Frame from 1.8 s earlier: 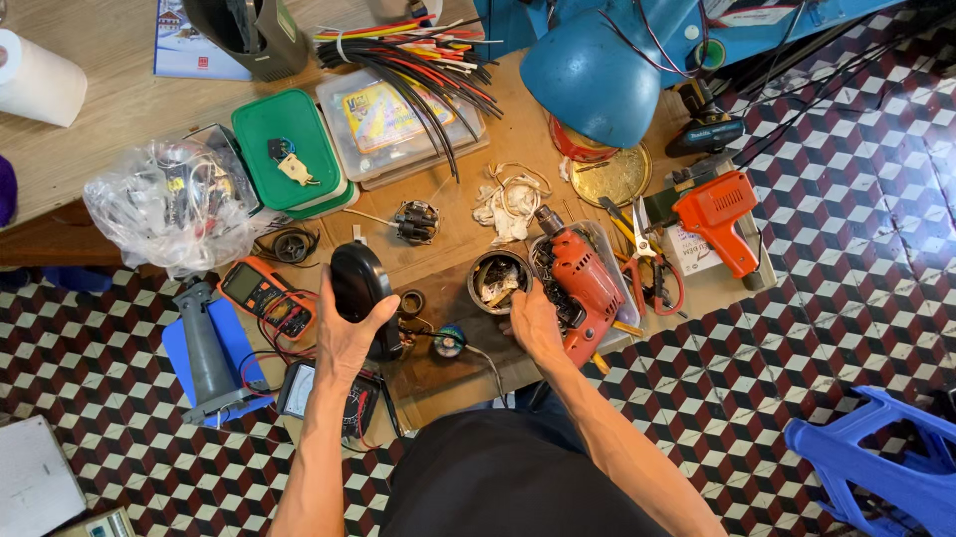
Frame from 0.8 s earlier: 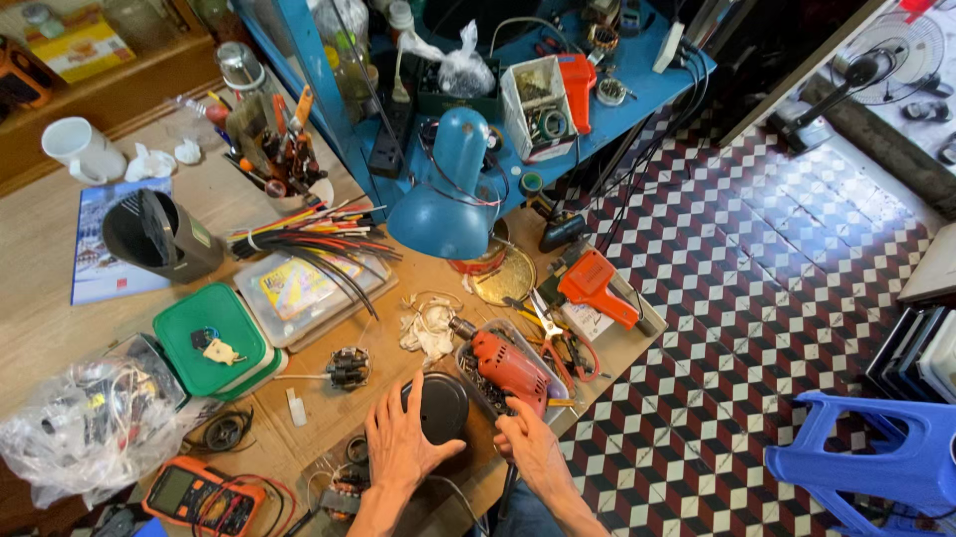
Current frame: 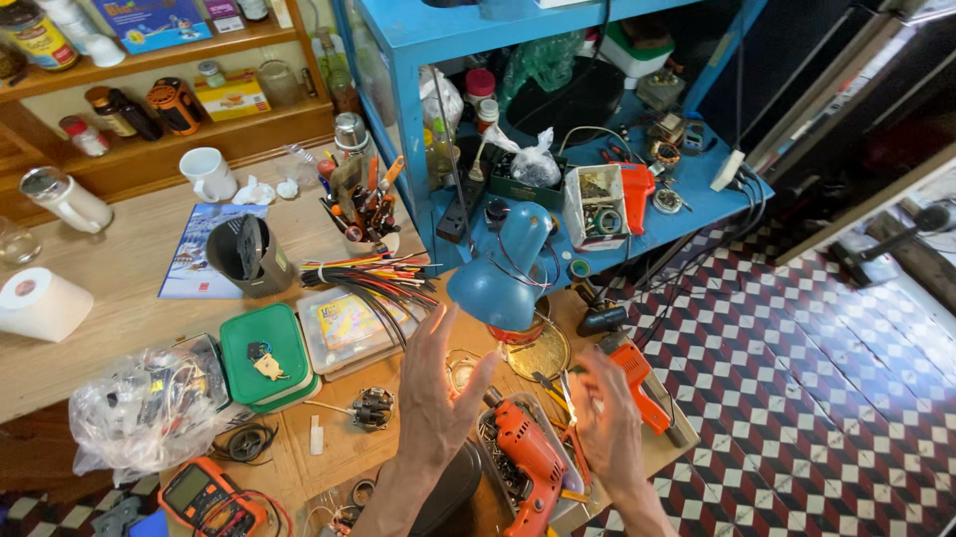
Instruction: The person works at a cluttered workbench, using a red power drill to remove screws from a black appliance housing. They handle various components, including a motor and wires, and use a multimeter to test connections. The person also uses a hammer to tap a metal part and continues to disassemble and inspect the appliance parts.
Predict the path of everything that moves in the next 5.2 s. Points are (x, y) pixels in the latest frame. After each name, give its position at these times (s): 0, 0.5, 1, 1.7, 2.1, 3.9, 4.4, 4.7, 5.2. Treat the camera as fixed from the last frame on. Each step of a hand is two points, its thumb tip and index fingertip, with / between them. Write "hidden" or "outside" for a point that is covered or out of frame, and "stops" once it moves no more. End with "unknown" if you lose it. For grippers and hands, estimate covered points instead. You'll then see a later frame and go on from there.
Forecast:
blue desk lamp: (502, 274) (517, 271) (505, 272) (517, 264) (520, 270) (544, 289) stops
grey plastic vented motor cover: (249, 255) (249, 255) (249, 255) (249, 255) (249, 255) (229, 249) (425, 356) (347, 334) (235, 249)
left hand: (488, 361)/(444, 309) (552, 283)/(502, 230) (560, 284)/(496, 228) (561, 285)/(492, 231) (577, 291)/(492, 226) (204, 276)/(220, 280) (379, 362)/(385, 369) (310, 360)/(318, 351) (216, 274)/(226, 272)
right hand: (576, 385)/(584, 361) (560, 292)/(556, 272) (558, 277)/(558, 252) (569, 270)/(547, 240) (544, 238)/(532, 232) (577, 409)/(572, 413) (551, 446)/(548, 443) (518, 436)/(520, 433) (366, 337)/(373, 305)

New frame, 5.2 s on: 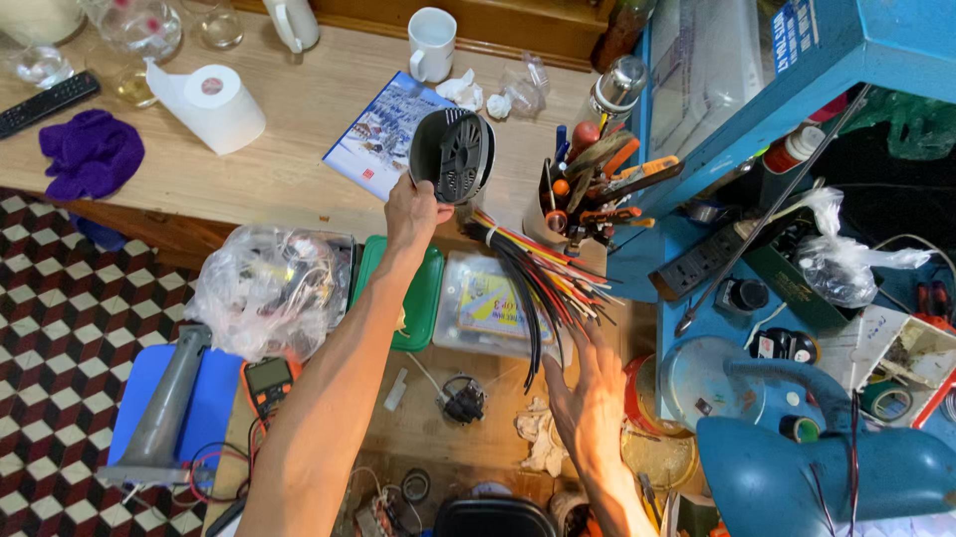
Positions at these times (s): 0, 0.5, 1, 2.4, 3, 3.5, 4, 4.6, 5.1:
grey plastic vented motor cover: (451, 157) (481, 150) (496, 193) (499, 225) stops
bundle of coloured heat-shrink tubes: (533, 273) (518, 280) (521, 367) (426, 222) stops
left hand: (424, 183)/(432, 181) (453, 160)/(453, 153) (474, 206)/(456, 196) (437, 423)/(409, 381) (468, 409)/(449, 395) (461, 416)/(432, 388) (455, 456)/(438, 420) outside outside
right hand: (551, 368)/(578, 336) (538, 310)/(542, 298) (548, 411)/(552, 399) (559, 470)/(564, 451) outside outside outside outside outside

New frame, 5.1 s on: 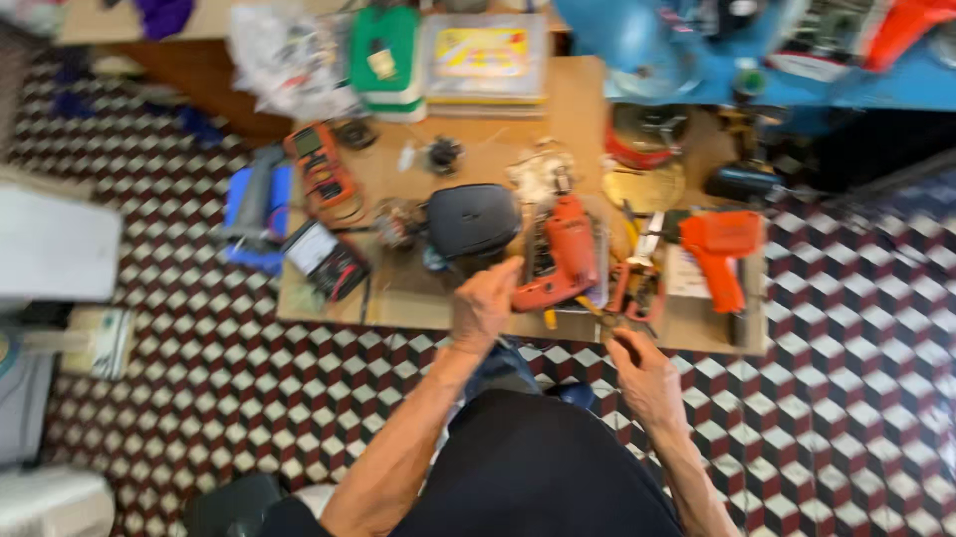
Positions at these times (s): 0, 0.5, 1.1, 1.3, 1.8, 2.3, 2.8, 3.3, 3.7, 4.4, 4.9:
grey cable with coloured wire ends: (477, 294) (477, 294) (477, 294) (477, 294) (477, 294) (477, 294) (477, 294) (477, 294) (492, 326) (483, 339) (470, 299)
left hand: (509, 278)/(513, 262) (460, 321)/(457, 344) (399, 337)/(418, 352) (405, 343)/(420, 351) (417, 347)/(403, 361) (443, 360)/(442, 331) (544, 394)/(603, 387) (484, 333)/(482, 333) (511, 330)/(508, 337) (463, 315)/(483, 318) (539, 314)/(548, 280)
right hand: (609, 341)/(611, 329) (527, 358)/(531, 342) (453, 374)/(461, 360) (445, 382)/(457, 365) (439, 393)/(454, 373) (455, 406)/(458, 396) (615, 393)/(615, 366) (712, 426)/(681, 402) (641, 430)/(620, 424) (566, 329)/(550, 323) (558, 279)/(547, 270)

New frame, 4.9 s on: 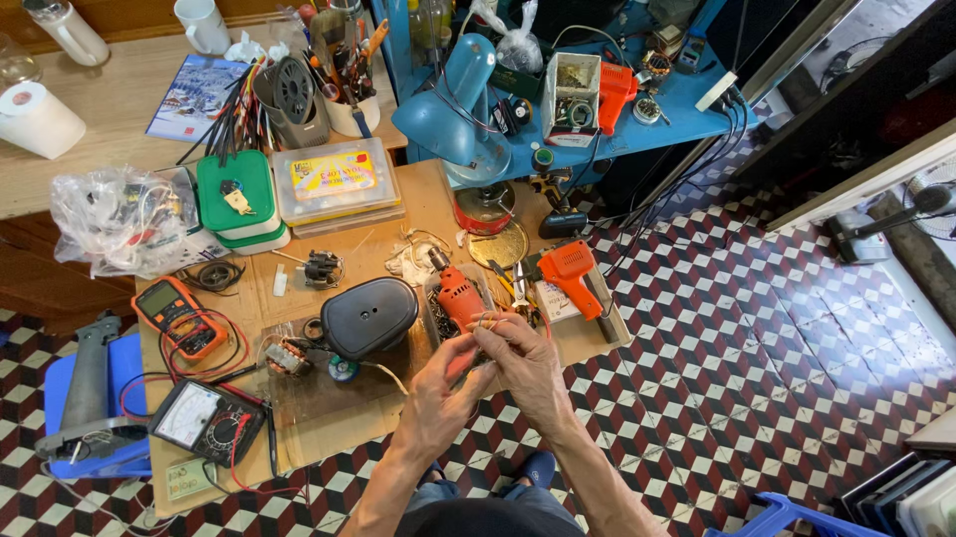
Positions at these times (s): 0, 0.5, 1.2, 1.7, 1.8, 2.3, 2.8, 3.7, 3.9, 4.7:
grey cable with coloured wire ends: (411, 394) (396, 372) (420, 394) (427, 392) (438, 381) (452, 386) stops
round metal motor end cap: hidden hidden hidden (496, 217) (497, 219) (426, 264) (358, 291) (307, 322) (312, 321) (326, 322)
left hand: (483, 366)/(477, 338) (446, 332)/(457, 332) (481, 323)/(480, 323) (493, 304)/(490, 307) (499, 300)/(487, 298) (393, 267)/(419, 270) (322, 292)/(364, 290) (269, 323)/(307, 326) (273, 322)/(313, 324) (289, 321)/(328, 325)
right hand: (484, 334)/(471, 332) (530, 267)/(520, 277) (503, 216)/(510, 214) (512, 238)/(524, 244) (511, 243)/(515, 245) (445, 294)/(453, 293) (371, 323)/(380, 326) (333, 375)/(344, 368) (332, 371)/(343, 365) (345, 369)/(356, 362)

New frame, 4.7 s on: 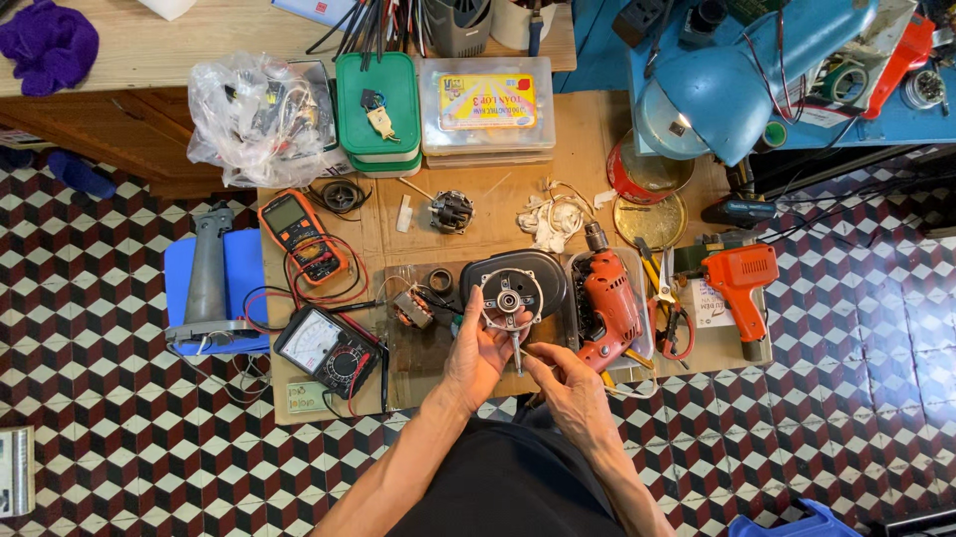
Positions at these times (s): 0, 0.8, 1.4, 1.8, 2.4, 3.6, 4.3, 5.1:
round metal motor end cap: (509, 300) (473, 268) (560, 299) (637, 316) (677, 314) (711, 283) (491, 308) (446, 299)
left hand: (472, 292)/(507, 300) (412, 264)/(454, 274) (461, 294)/(484, 279) (525, 317)/(540, 300) (562, 309)/(581, 295) (618, 268)/(642, 275) (418, 317)/(458, 304) (377, 310)/(420, 306)
right hand: (529, 362)/(531, 349) (700, 392)/(691, 386) (707, 338)/(705, 335) (726, 321)/(754, 297) (731, 328)/(748, 293) (774, 317)/(763, 305) (633, 334)/(639, 319) (603, 315)/(644, 277)

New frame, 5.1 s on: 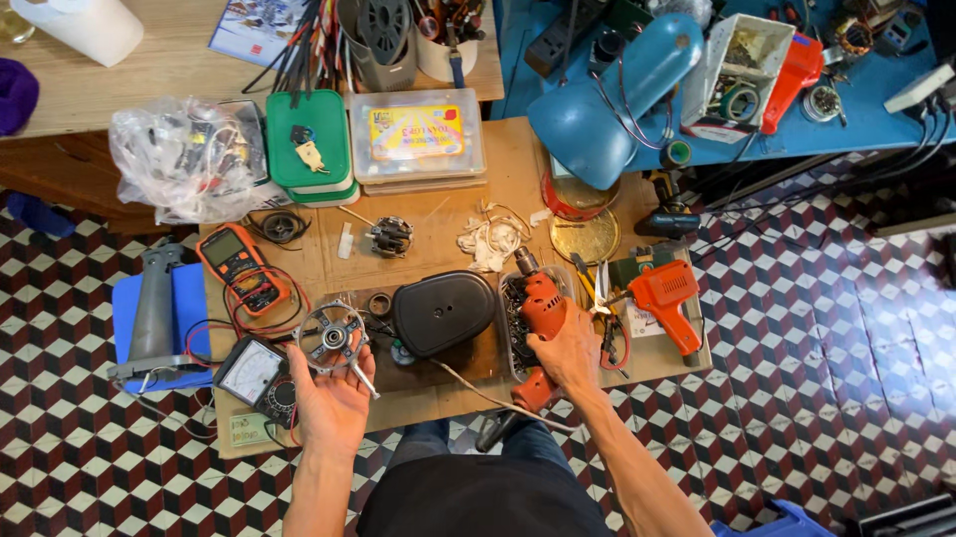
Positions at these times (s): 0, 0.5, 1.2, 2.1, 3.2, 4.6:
round metal motor end cap: (333, 337) (384, 315) (428, 305) (437, 238) (499, 264) (499, 264)
red power drill: (545, 318) (659, 401) (614, 504) (557, 522) (637, 507) outside
left hand: (287, 350)/(336, 342) (345, 321)/(392, 316) (397, 296)/(421, 304) (422, 219)/(425, 230) outside outside
right hand: (530, 336)/(569, 296) (639, 419)/(674, 389) (605, 497)/(609, 499) (538, 525)/(552, 515) (611, 509)/(665, 512) outside

